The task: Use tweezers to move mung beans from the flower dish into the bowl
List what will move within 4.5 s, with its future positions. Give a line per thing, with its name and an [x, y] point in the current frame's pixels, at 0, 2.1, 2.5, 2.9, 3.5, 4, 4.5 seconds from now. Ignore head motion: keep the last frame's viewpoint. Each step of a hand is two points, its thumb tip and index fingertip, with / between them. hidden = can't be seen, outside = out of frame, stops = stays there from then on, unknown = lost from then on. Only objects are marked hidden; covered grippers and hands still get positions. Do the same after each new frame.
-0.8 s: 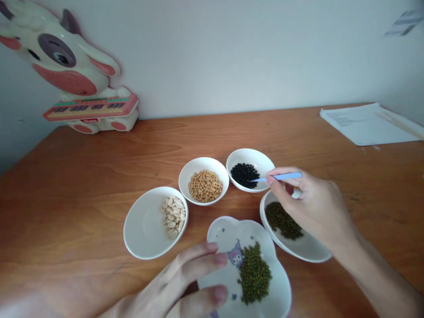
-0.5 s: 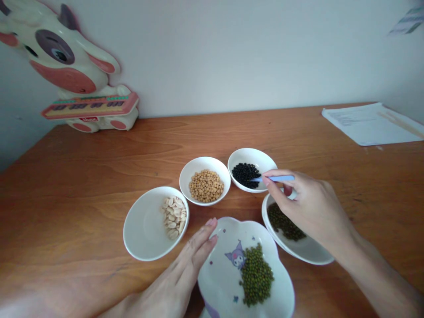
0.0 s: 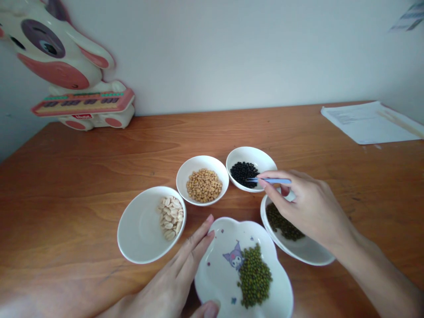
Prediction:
blue tweezers: [270, 180] hidden outside outside [314, 310] [306, 287] [292, 285]
flower-shaped dish with handle: [243, 269] [245, 283] [243, 284] stops
left hand: [214, 311]/[211, 234] [210, 295]/[224, 244] [212, 298]/[223, 242] unknown

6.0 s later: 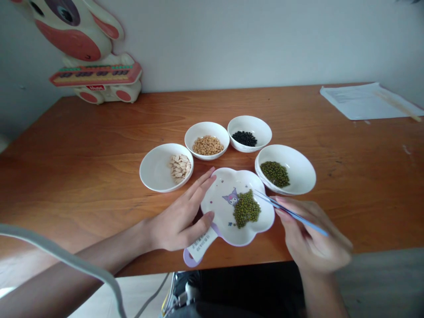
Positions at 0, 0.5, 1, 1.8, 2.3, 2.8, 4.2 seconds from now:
blue tweezers: [290, 213] [280, 205] [275, 201] [326, 214] [306, 211] [305, 220] [287, 202]
right hand: [275, 209]/[279, 201] [271, 203]/[268, 195] [266, 200]/[264, 192] [305, 204]/[308, 199] [288, 213]/[297, 200] [286, 210]/[295, 208] [275, 203]/[275, 197]

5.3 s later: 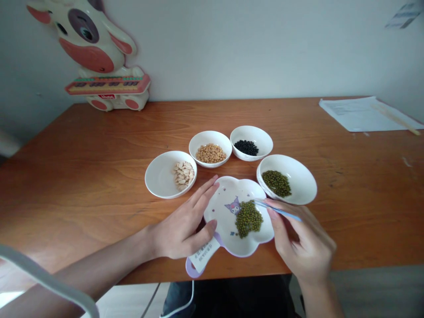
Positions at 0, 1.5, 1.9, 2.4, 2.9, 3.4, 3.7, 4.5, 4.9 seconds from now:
blue tweezers: [278, 210] [277, 201] [275, 201] [277, 202] [277, 208] [276, 215] [272, 214] [275, 216] [328, 209]
right hand: [270, 211]/[265, 204] [269, 203]/[266, 195] [267, 204]/[264, 196] [271, 206]/[268, 198] unknown

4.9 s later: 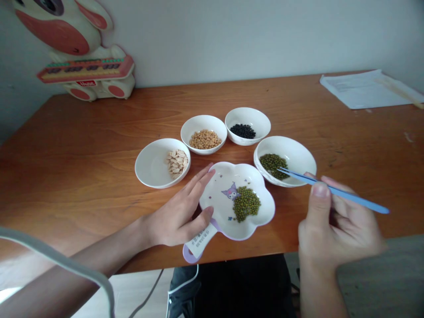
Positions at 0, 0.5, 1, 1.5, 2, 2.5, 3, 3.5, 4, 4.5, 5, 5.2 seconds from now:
blue tweezers: [328, 188] [275, 195] [269, 195] [350, 196] [282, 197] [269, 193] [270, 192] [331, 188] [279, 193] [272, 190] stops
right hand: [310, 189]/[325, 178] [265, 197]/[261, 189] [262, 197]/[257, 190] [329, 195]/[350, 183] [269, 198]/[268, 189] [262, 195]/[257, 188] [263, 194]/[257, 188] [312, 188]/[325, 176] [267, 198]/[265, 188] [264, 194]/[261, 185] [264, 195]/[260, 187] [265, 197]/[262, 188]

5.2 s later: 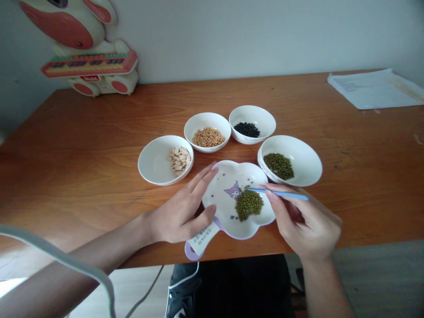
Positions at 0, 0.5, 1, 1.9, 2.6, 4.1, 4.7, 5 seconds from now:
blue tweezers: [278, 193] [338, 192] [275, 196] [319, 196] [273, 194] [249, 188] [245, 186] [250, 185]
right hand: [268, 197]/[266, 188] [313, 192]/[327, 180] [264, 198]/[262, 189] [296, 194]/[306, 183] [263, 197]/[260, 189] [243, 192]/[240, 183] [239, 189]/[239, 181] [245, 190]/[244, 181]

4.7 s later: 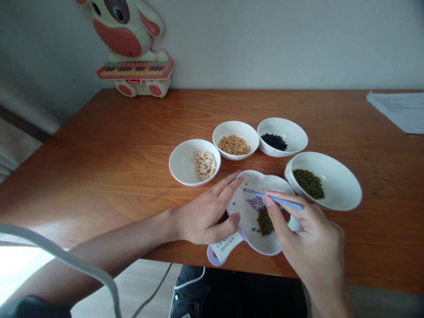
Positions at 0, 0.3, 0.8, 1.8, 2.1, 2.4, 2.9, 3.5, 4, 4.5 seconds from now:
blue tweezers: [274, 199] [279, 199] [296, 206] [334, 221] [329, 224] [323, 218] [314, 215] [319, 216] [310, 214] [309, 213]
left hand: [237, 222]/[251, 177] [236, 220]/[249, 177] [238, 216]/[253, 175] [242, 212]/[262, 176] [243, 214]/[264, 178] [243, 215]/[262, 178] [243, 217]/[263, 178] [244, 217]/[263, 178] [244, 216]/[262, 179] [244, 214]/[260, 180]

